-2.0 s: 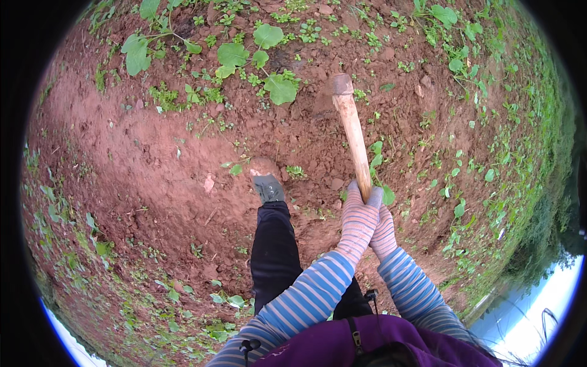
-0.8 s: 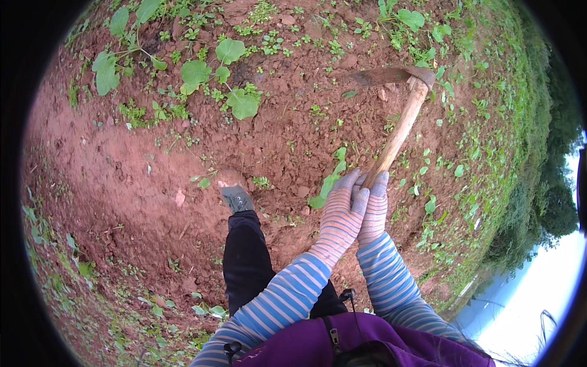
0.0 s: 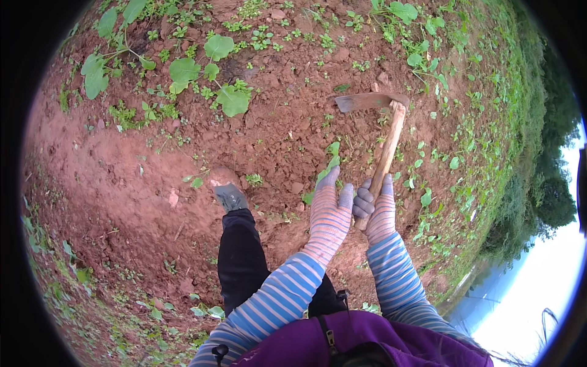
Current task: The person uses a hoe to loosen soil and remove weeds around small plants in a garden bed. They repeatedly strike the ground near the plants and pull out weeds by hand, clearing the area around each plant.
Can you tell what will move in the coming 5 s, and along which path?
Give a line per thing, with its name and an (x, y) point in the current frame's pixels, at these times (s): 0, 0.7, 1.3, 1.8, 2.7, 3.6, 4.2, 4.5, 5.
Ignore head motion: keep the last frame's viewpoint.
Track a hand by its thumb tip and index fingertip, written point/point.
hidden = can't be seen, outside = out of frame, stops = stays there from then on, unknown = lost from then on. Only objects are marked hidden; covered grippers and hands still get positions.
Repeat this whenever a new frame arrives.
short hoe with wooden handle: (390, 145) (317, 162) (340, 157) (360, 166) (409, 165) (411, 161) (365, 92) (373, 66) (372, 82)
left hand: (346, 188)/(334, 168) (373, 204)/(368, 182) (380, 218)/(384, 202) (381, 219)/(385, 202) (376, 212)/(376, 197) (369, 218)/(363, 209) (323, 174)/(318, 162) (325, 166)/(320, 153) (334, 161)/(326, 147)
right hand: (391, 174)/(370, 185) (359, 196)/(334, 201) (366, 196)/(341, 201) (363, 209)/(342, 209) (396, 189)/(375, 194) (406, 206)/(386, 214) (355, 133)/(340, 145) (374, 109)/(354, 123) (375, 129)/(355, 142)

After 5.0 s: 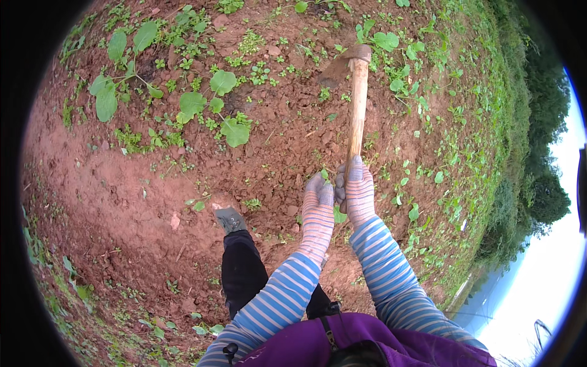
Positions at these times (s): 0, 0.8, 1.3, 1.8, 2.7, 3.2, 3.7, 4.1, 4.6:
short hoe with wooden handle: (358, 115) (365, 129) (339, 151) (331, 127) (307, 142) (317, 152) (288, 275) (240, 264) (166, 217)
left hand: (326, 185)/(319, 173) (318, 187)/(309, 175) (309, 188)/(299, 177) (294, 194)/(286, 180) (277, 192)/(275, 182) (290, 198)/(289, 187) (318, 277)/(324, 282) (259, 259)/(267, 264) (188, 210)/(193, 220)
right hand: (361, 156)/(344, 168) (366, 155)/(345, 171) (348, 172)/(329, 186) (341, 163)/(319, 179) (329, 170)/(310, 187) (326, 210)/(314, 219) (341, 311)/(347, 291) (300, 312)/(307, 290) (223, 268)/(230, 239)

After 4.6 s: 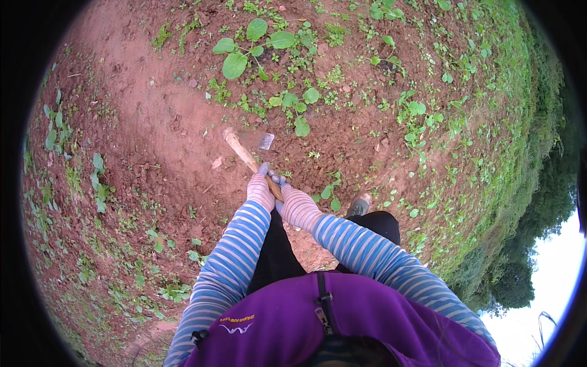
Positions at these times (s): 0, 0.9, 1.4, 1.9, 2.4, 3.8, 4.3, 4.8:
short hoe with wooden handle: (249, 161) (266, 136) (285, 149) (275, 147) (282, 106) (292, 140) (272, 155) (241, 151)
left hand: (266, 163)/(267, 169) (292, 140)/(289, 147) (307, 154)/(303, 160) (299, 149)/(292, 153) (301, 126)/(293, 127) (315, 145)/(313, 151) (297, 157)/(301, 165) (271, 151)/(273, 160)
right hand: (277, 203)/(284, 189) (310, 182)/(313, 166) (317, 194)/(320, 184) (303, 175)/(298, 175) (292, 156)/(288, 148) (327, 182)/(330, 171) (316, 201)/(321, 185) (286, 203)/(292, 180)

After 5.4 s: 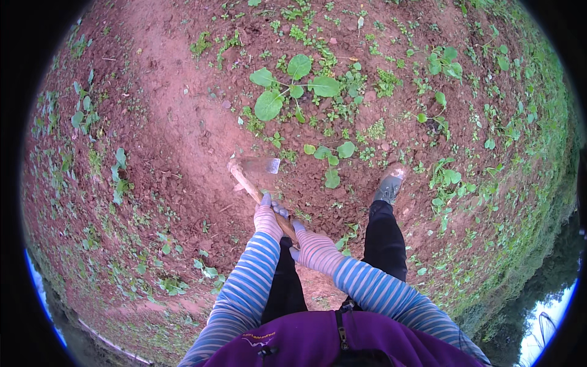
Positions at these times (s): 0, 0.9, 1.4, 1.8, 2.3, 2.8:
short hoe with wooden handle: (255, 193) (279, 197) (276, 186) (244, 171) (245, 175) (254, 191)
left hand: (267, 192)/(270, 201) (289, 202)/(297, 208) (291, 195)/(291, 204) (258, 172)/(260, 177) (261, 176)/(261, 185) (270, 193)/(273, 199)
right hand: (292, 248)/(300, 226) (312, 247)/(318, 238) (304, 242)/(314, 233) (292, 246)/(297, 221) (299, 259)/(308, 256) (307, 280)/(316, 278)

